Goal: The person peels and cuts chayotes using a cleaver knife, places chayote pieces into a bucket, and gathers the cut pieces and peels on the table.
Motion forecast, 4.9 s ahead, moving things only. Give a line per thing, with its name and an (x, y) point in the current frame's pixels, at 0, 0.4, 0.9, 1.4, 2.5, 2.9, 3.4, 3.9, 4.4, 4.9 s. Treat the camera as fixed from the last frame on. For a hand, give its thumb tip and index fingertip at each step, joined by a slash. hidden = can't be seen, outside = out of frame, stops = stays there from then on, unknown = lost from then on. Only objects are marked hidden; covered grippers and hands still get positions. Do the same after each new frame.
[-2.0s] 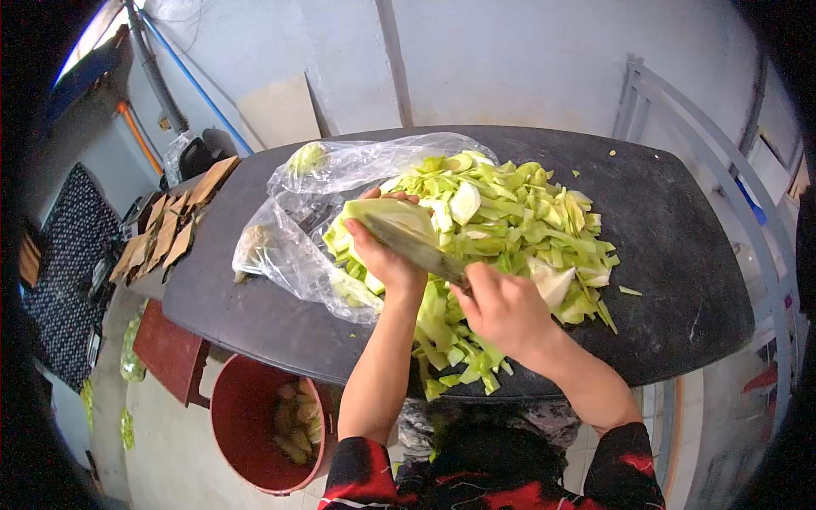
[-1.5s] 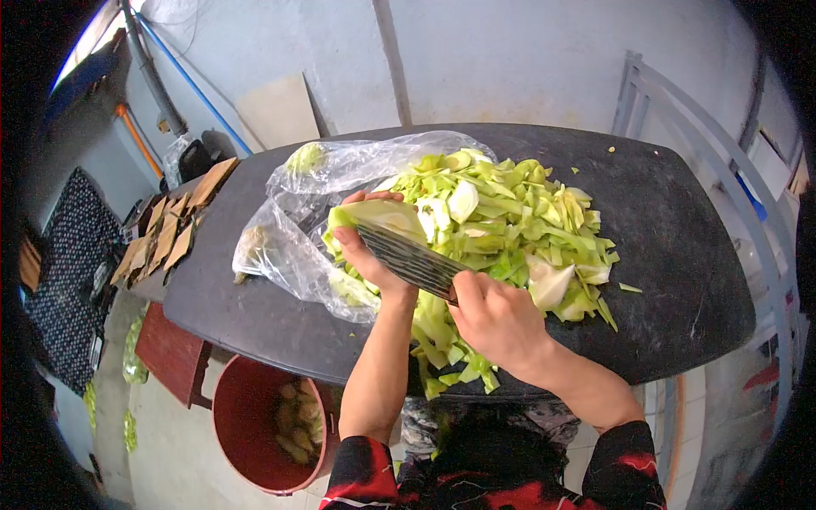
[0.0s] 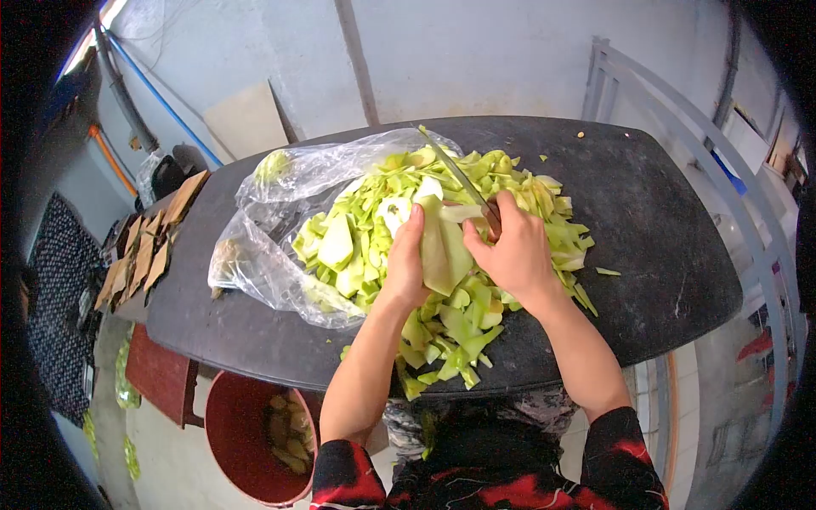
cleaver with wooden handle: (463, 182) (457, 184) (483, 162) (504, 150) (530, 162) (473, 187) (462, 192) (461, 208) (434, 245) (440, 236)
peeled chayote piece: (441, 250) (437, 262) (310, 234) (288, 427) hidden hidden hidden hidden hidden hidden
peeled chayote piece: (337, 241) (337, 241) (337, 241) (337, 241) (316, 230) (327, 206) (400, 200) (390, 206) (357, 197) (361, 199)
left hand: (410, 204)/(447, 204) (421, 209)/(467, 215) (280, 224)/(309, 209) (275, 414)/(286, 421) (340, 240)/(330, 213) (304, 195)/(333, 187) (375, 187)/(404, 177) (361, 189)/(394, 177) (328, 192)/(359, 172) (323, 191)/(357, 173)
right hand: (470, 225)/(494, 217) (479, 220)/(486, 205) (495, 197)/(508, 183) (512, 182)/(530, 187) (538, 203)/(540, 211) (495, 201)/(492, 218) (484, 200)/(479, 216) (486, 210)/(481, 229) (460, 240)/(466, 262) (462, 241)/(479, 266)

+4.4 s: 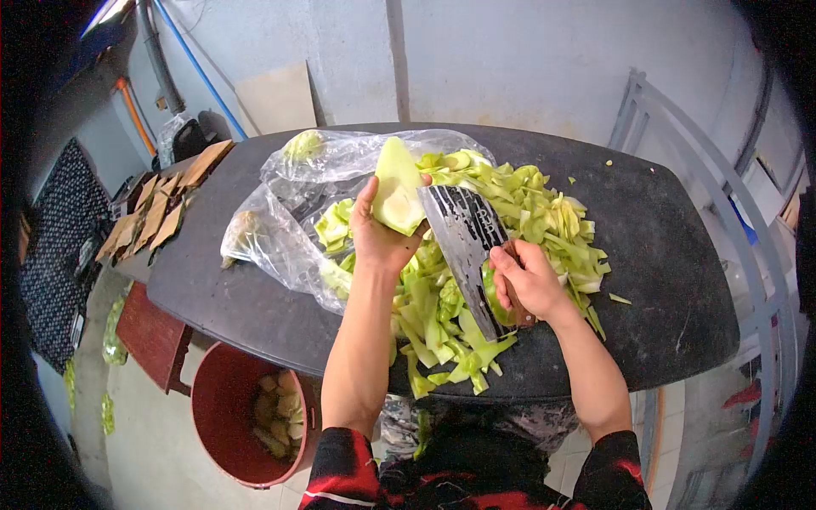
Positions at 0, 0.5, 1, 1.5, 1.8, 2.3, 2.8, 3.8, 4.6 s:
cleaver with wooden handle: (468, 249) (475, 241) (487, 226) (489, 222) (488, 220) (488, 223) (432, 238) (416, 247) (466, 213)
peeled chayote piece: (398, 189) (403, 192) (438, 205) (451, 211) (453, 213) (450, 230) (389, 208) (417, 211) (437, 216)
left hand: (371, 179)/(403, 164) (367, 177)/(403, 165) (407, 190)/(442, 178) (425, 192)/(461, 185) (425, 193)/(465, 188) (420, 186)/(464, 186) (348, 209)/(376, 176) (376, 215)/(399, 180) (414, 189)/(426, 172)
right hand: (494, 248)/(495, 270) (496, 249)/(507, 275) (500, 237)/(511, 270) (502, 232)/(508, 257) (502, 228)/(505, 255) (508, 240)/(512, 255) (471, 284)/(485, 276) (460, 287)/(465, 277) (490, 244)/(502, 244)

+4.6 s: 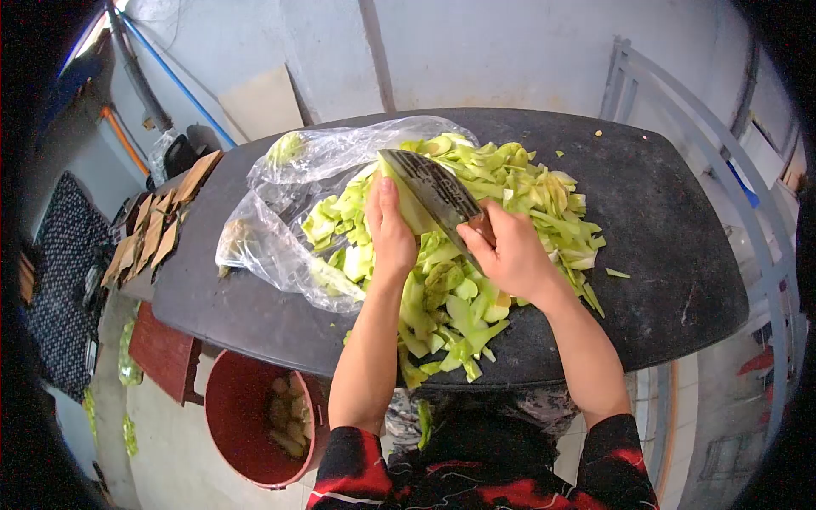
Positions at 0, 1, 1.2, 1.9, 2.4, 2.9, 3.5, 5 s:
cleaver with wooden handle: (436, 198) (518, 178) (510, 181) (494, 184) (526, 181) (533, 191) (538, 194) (528, 171)
peeled chayote piece: (408, 204) (218, 300) (236, 387) hidden hidden hidden hidden hidden
whole green chayote: (286, 149) (286, 149) (286, 149) (286, 149) (286, 149) (286, 149) (298, 149) (272, 112)
clear plastic bag: (287, 210) (287, 210) (287, 210) (287, 210) (310, 192) (328, 175) (333, 179) (299, 158)
left hand: (382, 179)/(397, 161) (201, 299)/(204, 276) (229, 372)/(231, 370) (251, 286)/(251, 275) (315, 159)/(312, 129) (303, 134)/(305, 127) (292, 162)/(295, 137) (269, 101)/(281, 80)
right hand: (464, 227)/(478, 225) (528, 208)/(536, 219) (521, 211)/(529, 222) (508, 219)/(516, 230) (533, 217)/(536, 216) (538, 221)/(543, 213) (540, 215)/(553, 212) (536, 205)/(543, 212)

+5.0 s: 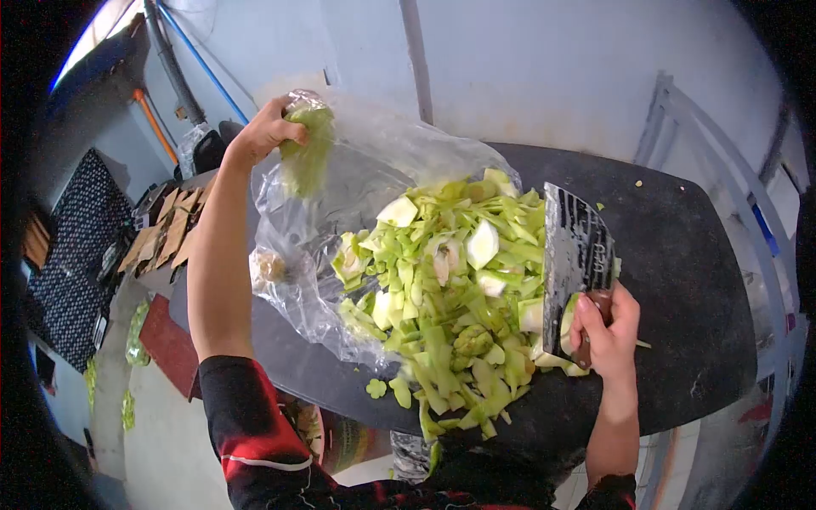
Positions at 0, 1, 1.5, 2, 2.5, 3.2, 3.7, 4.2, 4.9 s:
cleaver with wooden handle: (578, 258) (570, 271) (580, 265) (505, 272) (466, 277) (507, 242) (489, 274) (499, 247) (530, 241)
whole green chayote: (307, 147) (260, 136) (308, 132) (465, 254) (458, 238) (427, 243) (444, 258) (434, 252) (406, 242)
clear plastic bag: (334, 198) (331, 248) (340, 275) stops
left hand: (304, 134)/(318, 108) (241, 138)/(249, 98) (261, 132)/(282, 119) (431, 247)/(445, 238) (388, 258)/(416, 240) (382, 257)/(411, 226) (400, 271)/(426, 237) (394, 265)/(418, 233) (353, 232)/(402, 206)
right hand: (580, 297)/(584, 302) (575, 301)/(580, 313) (577, 301)/(583, 311) (538, 309)/(543, 302) (495, 301)/(505, 300) (531, 289)/(549, 284) (510, 316)/(529, 307) (524, 281)/(537, 278) (547, 286)/(564, 285)

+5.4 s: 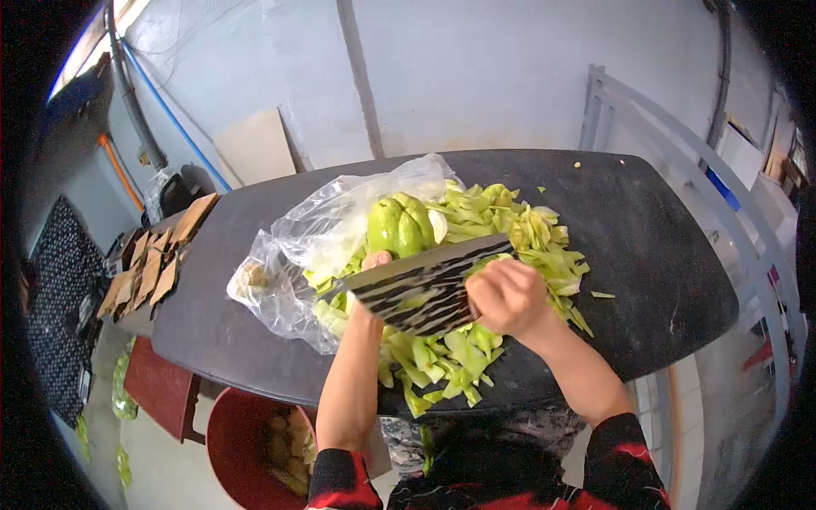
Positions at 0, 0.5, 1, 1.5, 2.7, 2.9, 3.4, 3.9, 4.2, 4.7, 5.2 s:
cleaver with wooden handle: (421, 288) (425, 297) (441, 269) (478, 211) (457, 243) (481, 213) (477, 213) (445, 266) (458, 239) (453, 264) (439, 274)
whole green chayote: (399, 232) (416, 237) (407, 251) (420, 251) (417, 244) (422, 244) (388, 237) (415, 234) (411, 247) (417, 236) (426, 235)
left hand: (383, 256)/(394, 253) (398, 257)/(407, 242) (388, 268)/(411, 242) (390, 252)/(411, 216) (445, 267)/(418, 221) (446, 272)/(412, 220) (373, 246)/(401, 227) (433, 282)/(409, 218) (425, 279)/(407, 223) (424, 287)/(409, 223) (424, 271)/(406, 220)
right hand: (473, 288)/(482, 290) (475, 293)/(486, 297) (489, 274)/(499, 280) (505, 243)/(516, 233) (490, 248)/(494, 253) (510, 236)/(514, 231) (507, 238)/(514, 234) (491, 272)/(499, 272) (495, 255)/(502, 253) (493, 271)/(500, 267) (484, 282)/(494, 277)

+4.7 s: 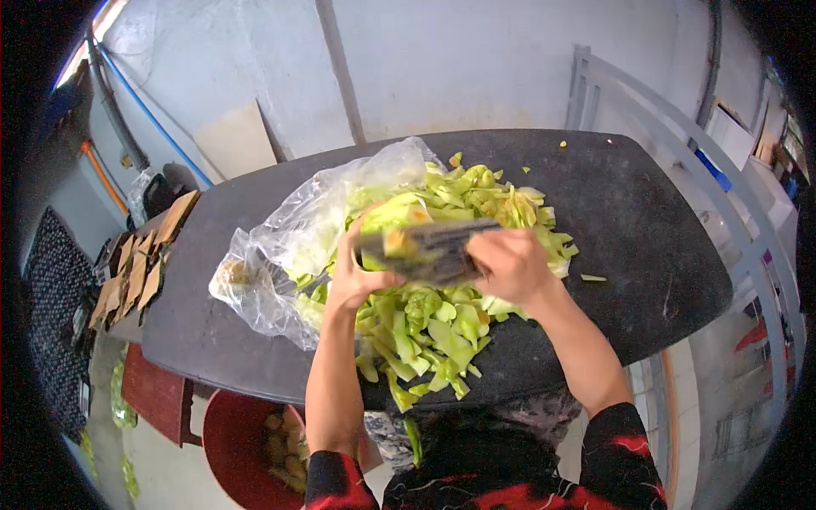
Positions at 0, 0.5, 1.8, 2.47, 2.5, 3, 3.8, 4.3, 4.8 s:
cleaver with wooden handle: (431, 252) (416, 264) (435, 218) (417, 255) (425, 248) (427, 248) (435, 227) (410, 268) (403, 271)
whole green chayote: (393, 224) (402, 223) (334, 233) (380, 233) (380, 241) (379, 246) (373, 237) (384, 228) (387, 229)
left hand: (401, 278)/(385, 210) (401, 261)/(382, 207) (296, 226)/(325, 204) (349, 229)/(382, 214) (344, 231)/(378, 217) (345, 230)/(384, 208) (334, 222)/(372, 205) (346, 223)/(389, 209) (349, 226)/(391, 212)
right hand: (474, 259)/(481, 255) (464, 271)/(475, 266) (471, 239)/(483, 242) (460, 264)/(471, 266) (464, 257)/(473, 258) (466, 258)/(475, 258) (475, 246)/(481, 242) (451, 273)/(465, 273) (449, 276)/(456, 272)

